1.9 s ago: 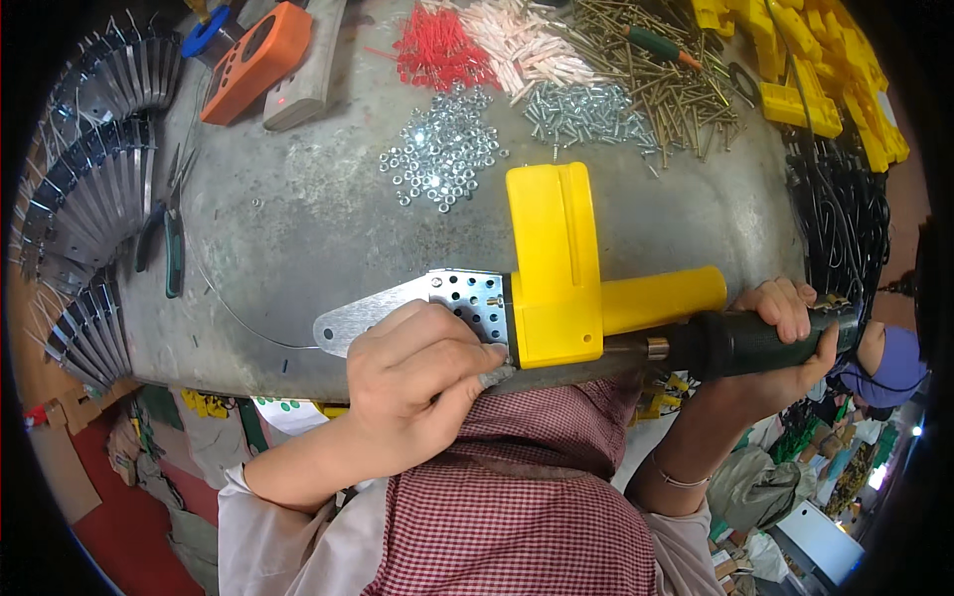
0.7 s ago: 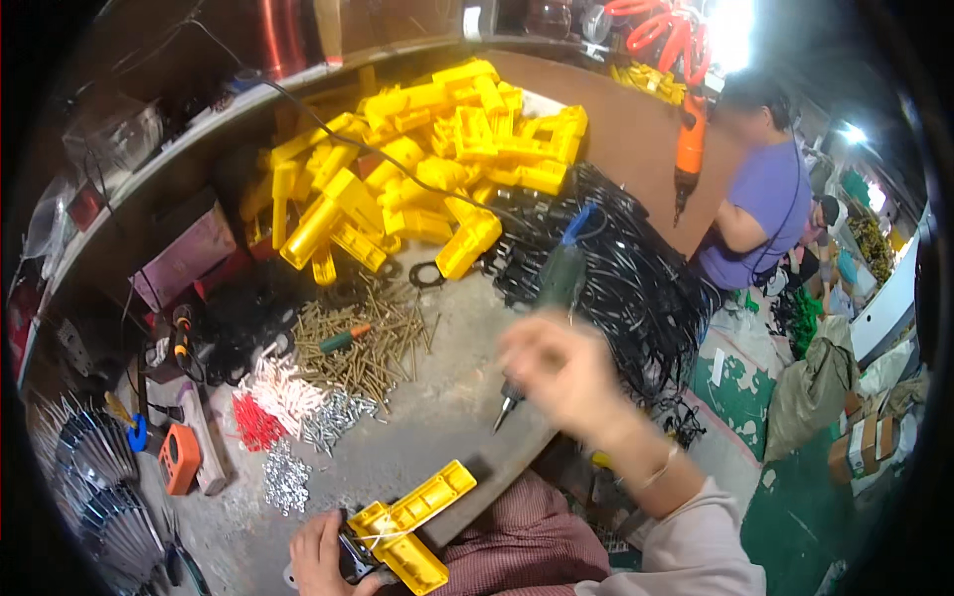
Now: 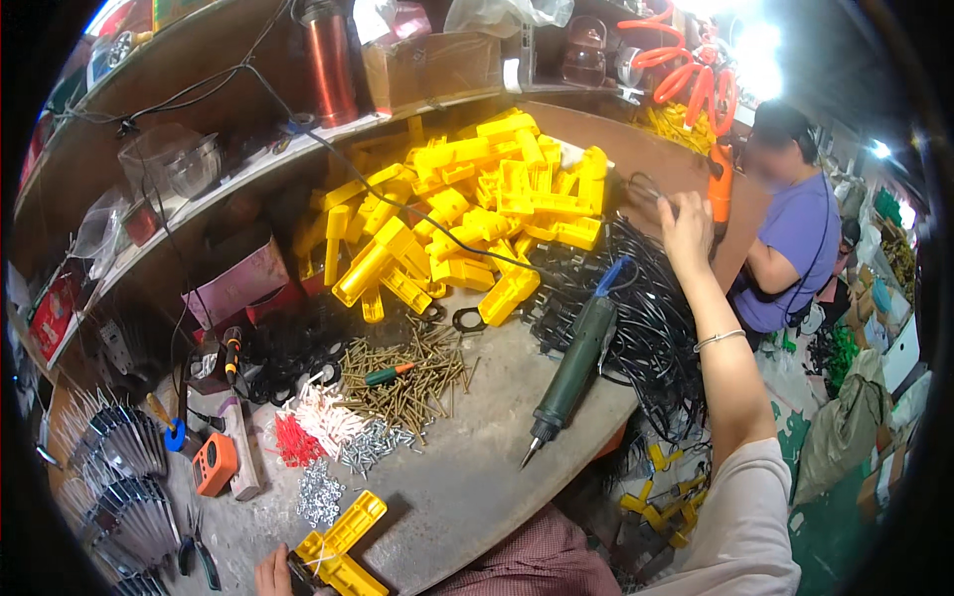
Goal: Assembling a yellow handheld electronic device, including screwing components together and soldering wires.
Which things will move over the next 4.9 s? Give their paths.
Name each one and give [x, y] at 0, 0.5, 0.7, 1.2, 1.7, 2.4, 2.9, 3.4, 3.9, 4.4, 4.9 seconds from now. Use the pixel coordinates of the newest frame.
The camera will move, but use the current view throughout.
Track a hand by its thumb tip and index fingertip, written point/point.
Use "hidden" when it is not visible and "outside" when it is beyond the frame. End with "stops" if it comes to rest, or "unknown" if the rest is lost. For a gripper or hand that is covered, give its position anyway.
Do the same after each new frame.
black power cord: hidden [427, 482] [521, 416] [461, 444] [453, 437] [457, 443] [452, 446] [451, 442] [438, 433] [449, 439] [439, 452]
left hand: [328, 591]/[282, 547] outside/[479, 530] outside/[499, 566] [415, 591]/[407, 587] [342, 439]/[349, 426] [350, 523]/[358, 501] [344, 532]/[347, 512] [368, 555]/[371, 543] [340, 419]/[336, 412] [343, 504]/[346, 490] [362, 541]/[359, 522]
right hand: [661, 199]/[671, 200] [435, 507]/[415, 464] [520, 371]/[484, 345] [467, 570]/[449, 555] [429, 492]/[426, 490] [388, 510]/[394, 515] [393, 529]/[400, 530] [367, 551]/[376, 523] [388, 512]/[397, 510] [384, 493]/[391, 497] [378, 528]/[388, 529]

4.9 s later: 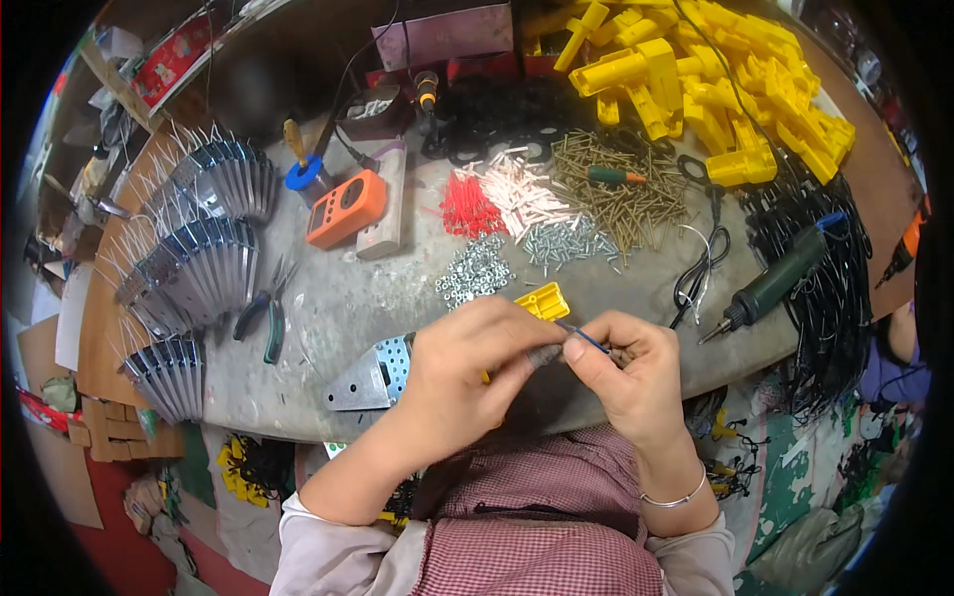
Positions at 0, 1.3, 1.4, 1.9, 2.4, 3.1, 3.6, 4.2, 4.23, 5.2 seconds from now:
yellow device housing with metal plate: [470, 355] [470, 355] [470, 355] [470, 355] [470, 355] [470, 355] [470, 355] [456, 351] [460, 349] [432, 352]
black power cord: [695, 280] [684, 287] [682, 287] [678, 284] [681, 275] [692, 271] [698, 278] [703, 279] [705, 280] [610, 299]
small red wired indicator light: hidden hidden hidden hidden hidden hidden hidden [455, 234] [467, 241] [388, 325]
left hand: [532, 354]/[552, 328] [530, 389]/[549, 368] [529, 403]/[550, 381] [504, 372]/[513, 338] [390, 300]/[390, 284] [426, 253]/[418, 246] [426, 225]/[421, 213] [473, 233]/[470, 228] [485, 245]/[479, 239] [395, 353]/[408, 333]
right hand: [566, 344]/[569, 351] [589, 398]/[595, 375] [569, 397]/[581, 379] [566, 374]/[582, 379] [583, 336]/[583, 353] [600, 340]/[607, 379] [581, 344]/[591, 375] [556, 303]/[534, 301] [552, 297]/[532, 293] [493, 324]/[478, 304]

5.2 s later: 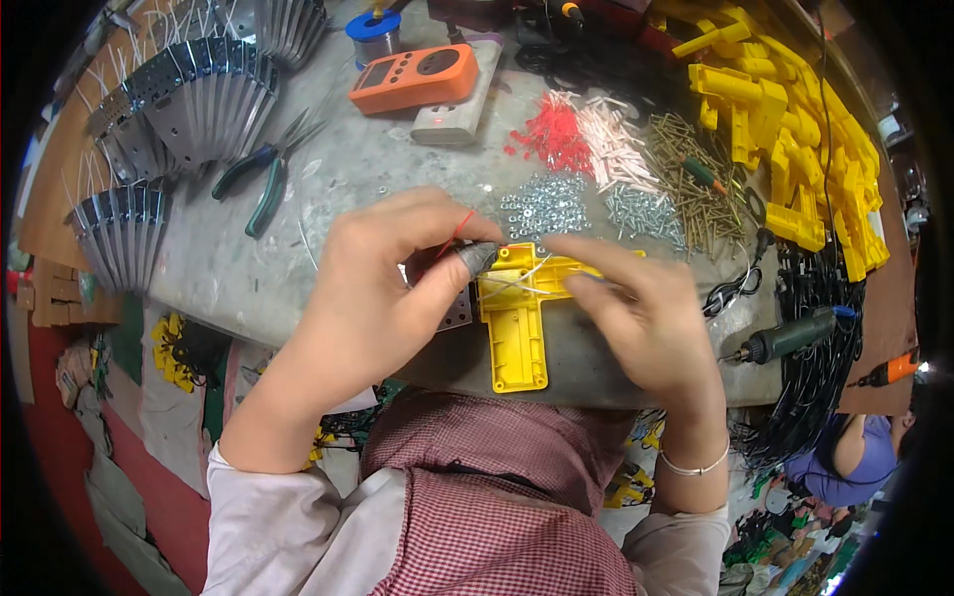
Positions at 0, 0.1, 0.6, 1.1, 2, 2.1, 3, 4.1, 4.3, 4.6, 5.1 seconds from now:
black power cord: [721, 295] [718, 293] [701, 287] [704, 289] [703, 290] [699, 294] [694, 287] [691, 285] [694, 284] [697, 287] [719, 278]
small red wired indicator light: [461, 228] [462, 238] [475, 253] [486, 266] [498, 354] [489, 340] hidden hidden [488, 394] [486, 380] [497, 270]
left hand: [458, 267]/[484, 246] [459, 277]/[481, 247] [465, 272]/[477, 252] [475, 278]/[484, 260] [501, 328]/[521, 307] [502, 328]/[518, 305] [499, 330]/[521, 305] [504, 355]/[526, 336] [495, 360]/[522, 347] [496, 356]/[519, 343] [479, 296]/[494, 258]
right hand: [585, 271]/[571, 241] [553, 272]/[549, 245] [526, 314]/[505, 281] [545, 343]/[554, 337] [551, 322]/[556, 320] [560, 316]/[560, 306] [545, 324]/[554, 319] [551, 349]/[563, 336] [548, 358]/[556, 354] [546, 366]/[555, 357] [586, 316]/[590, 289]

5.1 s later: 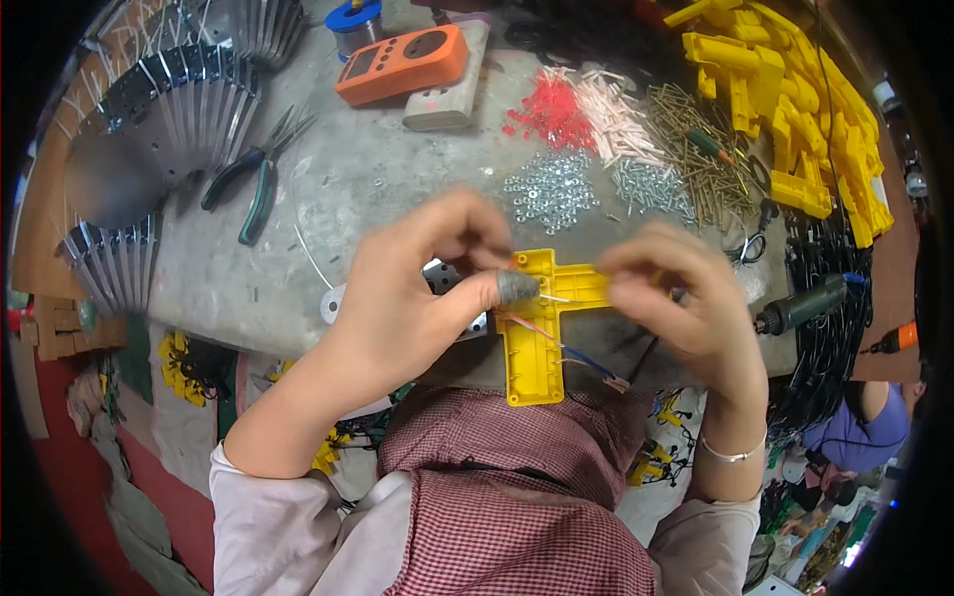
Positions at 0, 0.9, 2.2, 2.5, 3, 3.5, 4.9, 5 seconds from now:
yellow device housing with metal plate: [525, 291] [527, 310] [531, 291] stops
black power cord: [741, 256] [730, 264] [722, 274] [718, 271] stops
left hand: [492, 289]/[506, 247] [522, 278]/[534, 260] [511, 322]/[524, 305] [508, 328]/[523, 307] [510, 319]/[522, 298] [514, 325]/[535, 302] [519, 341]/[539, 320] [544, 340]/[555, 322]
right hand: [605, 302]/[607, 274] [582, 292]/[585, 273] [592, 328]/[574, 319] [579, 364]/[559, 350] [560, 319]/[561, 303] [568, 316]/[572, 313] [575, 330]/[580, 322] [578, 339]/[588, 332]

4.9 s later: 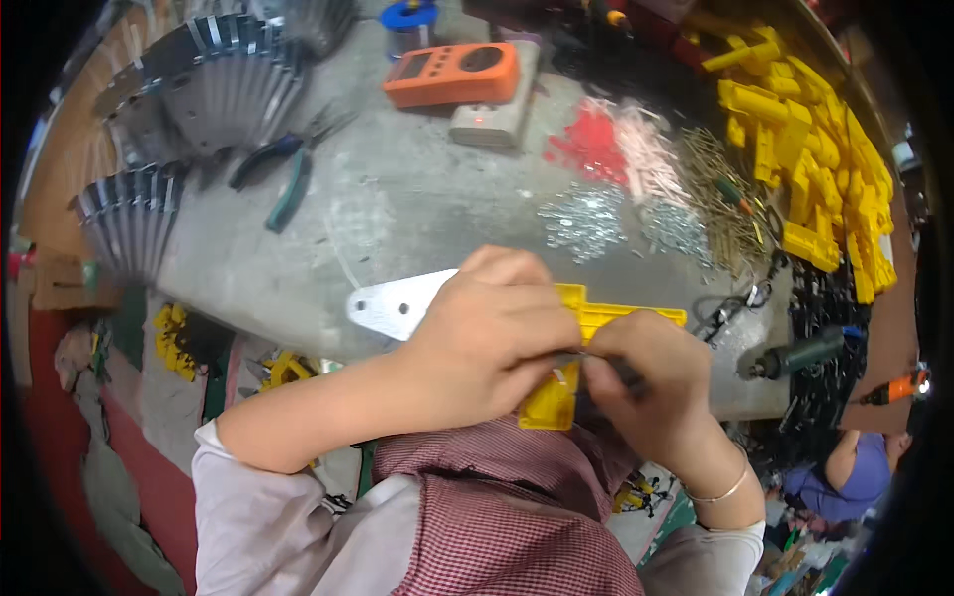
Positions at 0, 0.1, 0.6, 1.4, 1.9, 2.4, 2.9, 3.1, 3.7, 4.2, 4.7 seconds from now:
yellow device housing with metal plate: [552, 317] [552, 317] [559, 318] [540, 322] [549, 315] [552, 354] stops
black power cord: [721, 314] [726, 315] [715, 333] stops
thin solder wire: [343, 264] [343, 264] [302, 246] [331, 210] [347, 217] [382, 200] [387, 186] [387, 186] [388, 187] [388, 187] hidden
black and orange soldering iron: [616, 18] [616, 18] [616, 18] [599, 11] [791, 121] [781, 314] [779, 307] [785, 311] [782, 340] [785, 343] [822, 314]
left hand: [539, 361]/[564, 343] [565, 363]/[578, 347] [285, 312]/[310, 295] [420, 346]/[452, 311] [456, 330]/[532, 308] [529, 332]/[585, 303] [543, 332]/[595, 301] [511, 329]/[584, 300] [512, 356]/[573, 318] [527, 360]/[579, 329] [456, 312]/[477, 272]
right hand: [593, 356]/[600, 349] [594, 364]/[604, 358] [620, 331]/[616, 326] [620, 77]/[615, 13] [798, 125]/[808, 89] [823, 260]/[789, 253] [820, 255]/[785, 249] [824, 260]/[792, 252] [825, 281]/[792, 274] [825, 282]/[792, 278] [858, 276]/[830, 266]

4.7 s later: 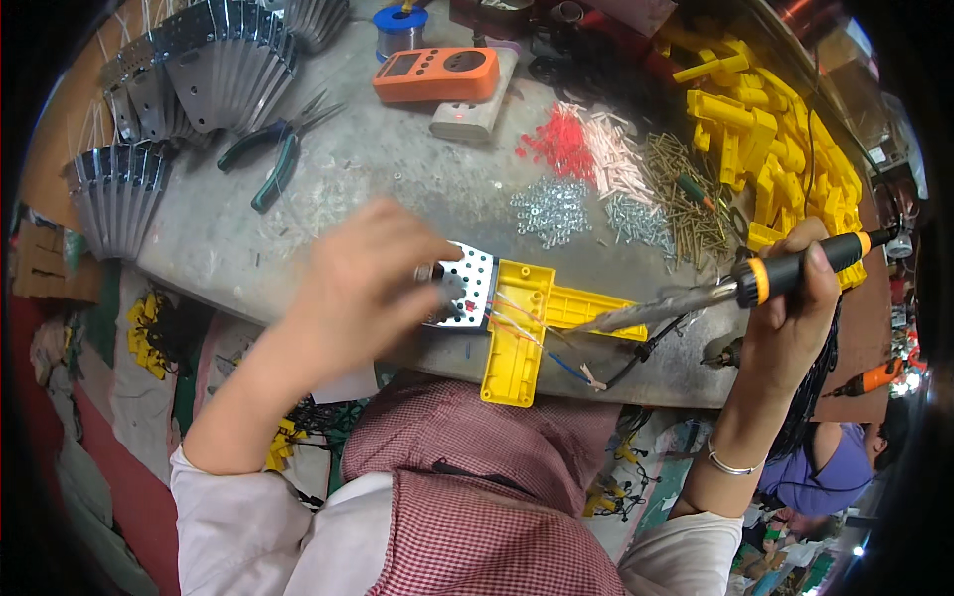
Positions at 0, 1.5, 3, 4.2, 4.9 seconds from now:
yellow device housing with metal plate: [516, 298] [515, 301] [512, 307] [525, 333] [540, 313]
black power cord: [668, 328] [695, 301] [689, 301] [696, 298] [699, 297]
white insulating sleeve: [595, 386] [599, 357] [531, 334] [516, 377] [516, 377]
white insulating sleeve: [587, 374] [585, 315] [579, 319] [534, 340] [520, 355]
black and orange soldering iron: [775, 276] [584, 62] stops
left hand: [427, 294]/[448, 253] [478, 354]/[510, 331] [480, 341]/[502, 322] [489, 330]/[516, 322] [483, 338]/[507, 332]
right hand: [815, 250]/[786, 245] [602, 372]/[588, 341] [544, 326]/[549, 341] [537, 386]/[542, 370] [703, 194]/[695, 156]

